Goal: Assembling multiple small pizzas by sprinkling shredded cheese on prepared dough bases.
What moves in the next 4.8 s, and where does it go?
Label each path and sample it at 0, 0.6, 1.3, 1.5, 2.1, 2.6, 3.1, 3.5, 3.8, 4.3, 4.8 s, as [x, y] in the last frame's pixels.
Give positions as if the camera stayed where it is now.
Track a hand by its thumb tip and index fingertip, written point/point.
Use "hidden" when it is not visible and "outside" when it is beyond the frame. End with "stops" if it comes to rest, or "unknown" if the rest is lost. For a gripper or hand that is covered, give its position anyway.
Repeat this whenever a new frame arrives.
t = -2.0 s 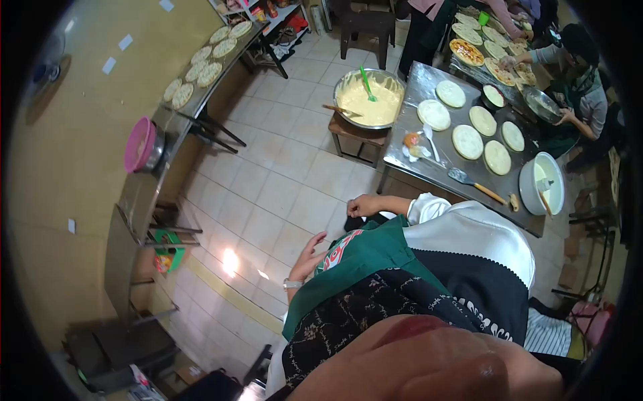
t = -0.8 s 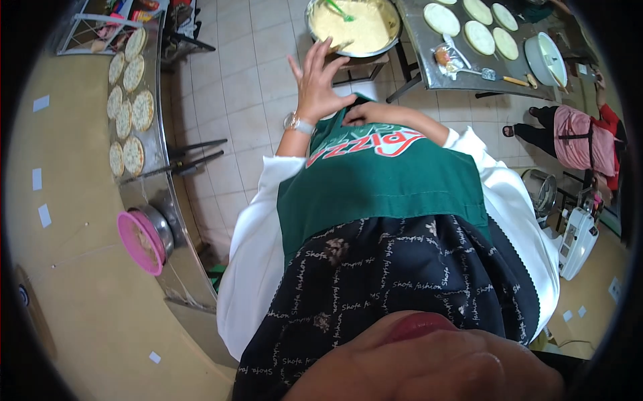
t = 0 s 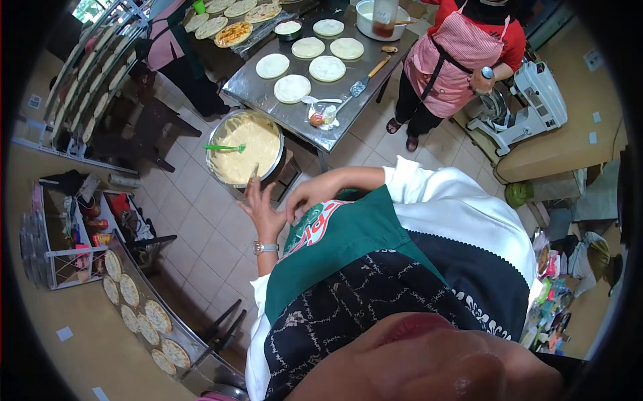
left hand: [292, 206]/[276, 187] [301, 172]/[295, 155] [267, 179]/[267, 179] [267, 183]/[268, 182] [262, 181]/[265, 182] [265, 182]/[270, 182] [255, 193]/[261, 188] [262, 189]/[267, 186] [274, 178]/[279, 175] [295, 182]/[298, 177] [315, 208]/[319, 208]
right hand: [305, 217]/[296, 217] [318, 150]/[310, 141] [325, 151]/[321, 147] [330, 167]/[325, 165] [341, 99]/[339, 96] [362, 170]/[362, 168] [298, 172]/[293, 177] [276, 174]/[276, 180] [287, 178]/[289, 183] [304, 186]/[298, 188] [304, 196]/[293, 186]

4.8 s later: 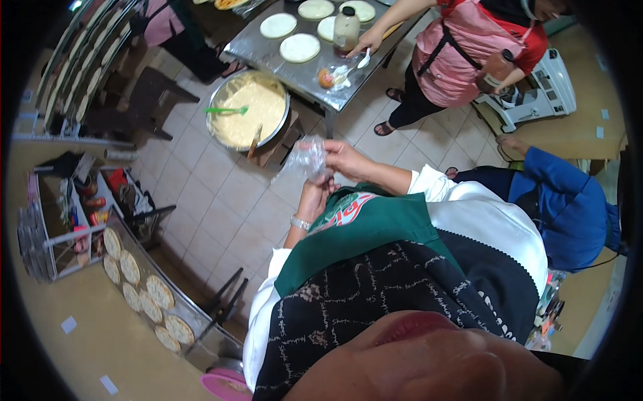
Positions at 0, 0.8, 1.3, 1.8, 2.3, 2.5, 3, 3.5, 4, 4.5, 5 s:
left hand: [326, 171]/[330, 171] [368, 174]/[364, 171] [400, 178]/[398, 177] [390, 184]/[379, 182] [316, 170]/[315, 166] [298, 170]/[297, 170] [306, 165]/[300, 171] [360, 140]/[358, 142] [400, 113]/[391, 117] [410, 86]/[401, 88] [370, 41]/[365, 45]
right hand: [317, 158]/[304, 147] [368, 172]/[369, 169] [385, 174]/[374, 153] [379, 164]/[382, 135] [302, 168]/[296, 135] [274, 163]/[270, 132] [265, 138]/[266, 123] [337, 115]/[331, 97] [375, 87]/[376, 74] [374, 44]/[383, 17] [339, 14]/[335, 0]

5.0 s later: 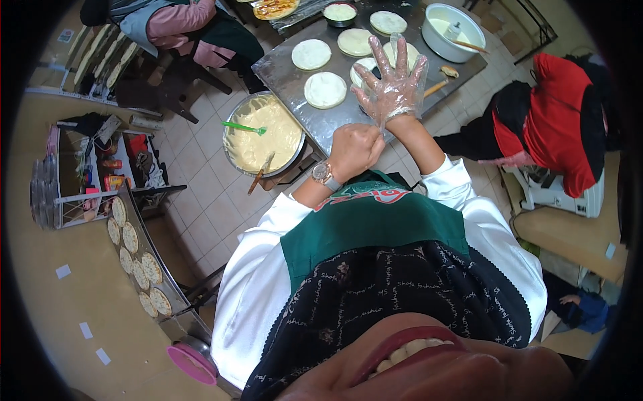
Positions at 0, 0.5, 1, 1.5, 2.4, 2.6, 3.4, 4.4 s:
small dark bowl of shredded cheese: [340, 14] [340, 14] [340, 14] [328, 27] [399, 16] [453, 72] [508, 112] [501, 32]
left hand: [381, 138]/[373, 141] [377, 43]/[377, 34] [403, 58]/[405, 45] [342, 226]/[339, 231] [338, 176]/[334, 175] [388, 141]/[387, 136] [505, 104]/[501, 110] [498, 24]/[492, 26]
right hand: [358, 89]/[359, 66] [352, 53]/[337, 31] [342, 34]/[330, 15] [339, 29]/[344, 25] [421, 22]/[416, 21] [472, 78]/[466, 76] [520, 120]/[515, 117] [551, 75]/[543, 69]

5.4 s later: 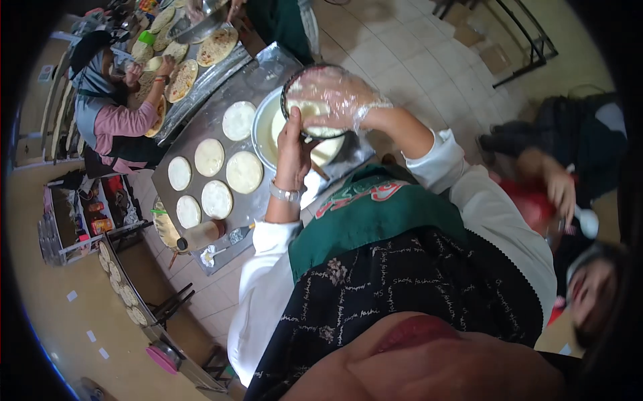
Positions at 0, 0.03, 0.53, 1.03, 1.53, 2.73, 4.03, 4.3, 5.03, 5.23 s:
small dark bowl of shredded cheese: [316, 101] [316, 95] [373, 38] outside outside outside [211, 3] [214, 4] outside outside
left hand: [292, 107]/[312, 104] [292, 104]/[310, 100] [353, 39]/[359, 45] outside outside outside [212, 3]/[215, 7] [216, 2]/[217, 8] unknown
right hand: [311, 114]/[302, 97] [309, 111]/[298, 94] [374, 40]/[357, 31] outside outside outside [186, 22]/[184, 27] [193, 17]/[193, 22] [184, 25]/[185, 28] [184, 19]/[184, 22]

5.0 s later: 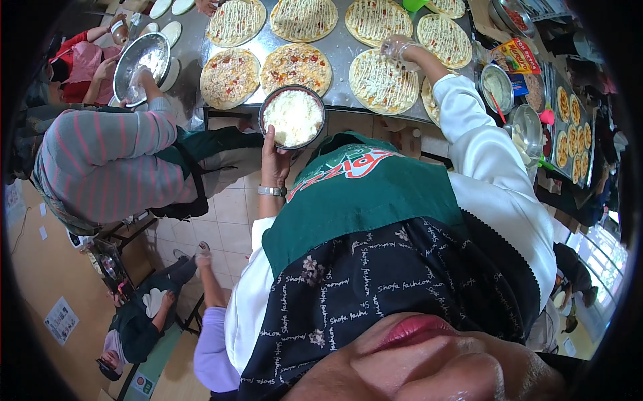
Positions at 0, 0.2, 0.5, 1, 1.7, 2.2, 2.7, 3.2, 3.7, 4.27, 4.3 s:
small dark bowl of shredded cheese: [294, 119] [294, 122] [297, 126] [304, 137] [326, 141] [329, 137] [326, 138] [323, 139] [327, 133] [353, 94] [354, 93]
right hand: [385, 53]/[381, 52] [402, 62]/[400, 58] [406, 83]/[401, 78] [399, 78]/[394, 75] [383, 60]/[379, 61] [388, 60]/[385, 58] [349, 45]/[345, 47] [352, 73]/[348, 73] [381, 70]/[379, 70] [361, 100]/[353, 96] [360, 98]/[353, 94]

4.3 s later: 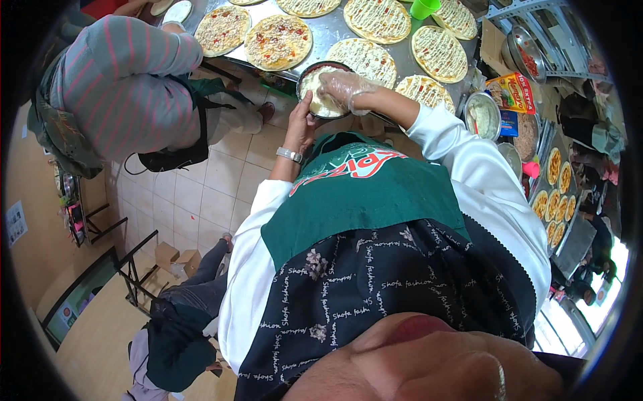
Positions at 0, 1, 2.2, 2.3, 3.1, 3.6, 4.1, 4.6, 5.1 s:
small dark bowl of shredded cheese: [325, 91] [295, 107] [278, 131] [279, 131] [321, 102] [332, 95] [295, 121] [292, 126] [299, 122]
left hand: [308, 95]/[317, 96] [272, 117]/[286, 112] [257, 146]/[269, 134] [259, 145]/[271, 134] [303, 108]/[313, 107] [310, 100]/[320, 97] [278, 129]/[290, 122] [272, 138]/[283, 129] [280, 132]/[291, 125]
right hand: [331, 98]/[326, 92] [379, 80]/[374, 79] [339, 44]/[337, 42] [338, 49]/[336, 48] [329, 108]/[326, 102] [365, 69]/[362, 66] [383, 43]/[378, 42] [341, 42]/[334, 41] [340, 73]/[337, 73]

